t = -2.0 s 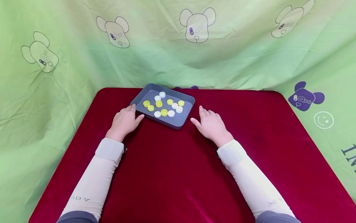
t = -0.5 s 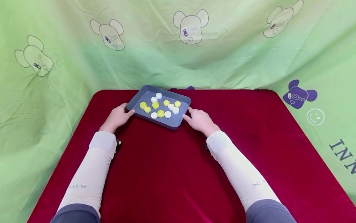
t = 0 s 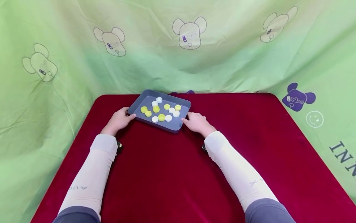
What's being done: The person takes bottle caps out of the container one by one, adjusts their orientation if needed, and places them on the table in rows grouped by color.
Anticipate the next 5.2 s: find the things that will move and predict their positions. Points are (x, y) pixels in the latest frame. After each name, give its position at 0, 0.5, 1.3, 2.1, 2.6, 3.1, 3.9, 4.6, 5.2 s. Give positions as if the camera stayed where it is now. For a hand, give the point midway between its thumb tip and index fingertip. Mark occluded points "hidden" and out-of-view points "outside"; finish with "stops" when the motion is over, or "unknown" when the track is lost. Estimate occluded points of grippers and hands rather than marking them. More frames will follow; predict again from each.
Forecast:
gray rectangular tray: (160, 111) (163, 112) (168, 114) (174, 114) (179, 114) (181, 114) stops
left hand: (134, 112) (137, 114) (144, 119) (151, 120) (155, 121) (159, 122) (164, 123) (161, 122) (160, 121)
right hand: (187, 116) (192, 120) (199, 116) (206, 115) (209, 112) (212, 111) stops

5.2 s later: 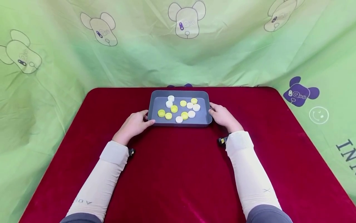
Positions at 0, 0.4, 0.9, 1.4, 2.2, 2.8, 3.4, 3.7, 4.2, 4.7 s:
left hand: (155, 117) (155, 116) (154, 117) (154, 117) (162, 110) (166, 114) stops

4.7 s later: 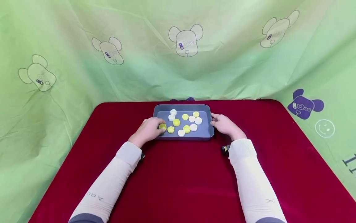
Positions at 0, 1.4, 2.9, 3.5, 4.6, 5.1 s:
yellow bottle cap: (162, 127) (156, 128) (148, 137) (146, 141) (144, 145) (144, 147)
left hand: (168, 126) (161, 128) (153, 138) (151, 142) (150, 147) (149, 149)

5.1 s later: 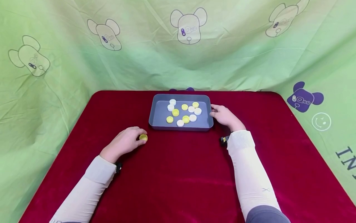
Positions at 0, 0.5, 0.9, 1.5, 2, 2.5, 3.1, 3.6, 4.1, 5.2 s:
left hand: (148, 140) (148, 140) (148, 139) (149, 132) (153, 126) (158, 124) (163, 120) (166, 120) (167, 118) (172, 117)

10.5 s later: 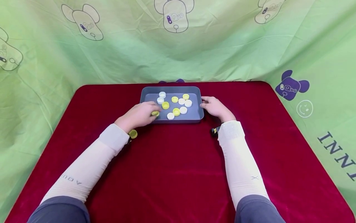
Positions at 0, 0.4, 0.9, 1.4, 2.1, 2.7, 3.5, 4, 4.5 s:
yellow bottle cap: (155, 114) (153, 115) (151, 115) (150, 117) (148, 122) (147, 126) (144, 130) stops
left hand: (162, 114) (159, 115) (158, 116) (156, 118) (154, 123) (153, 127) (150, 131) (149, 132) (148, 133)

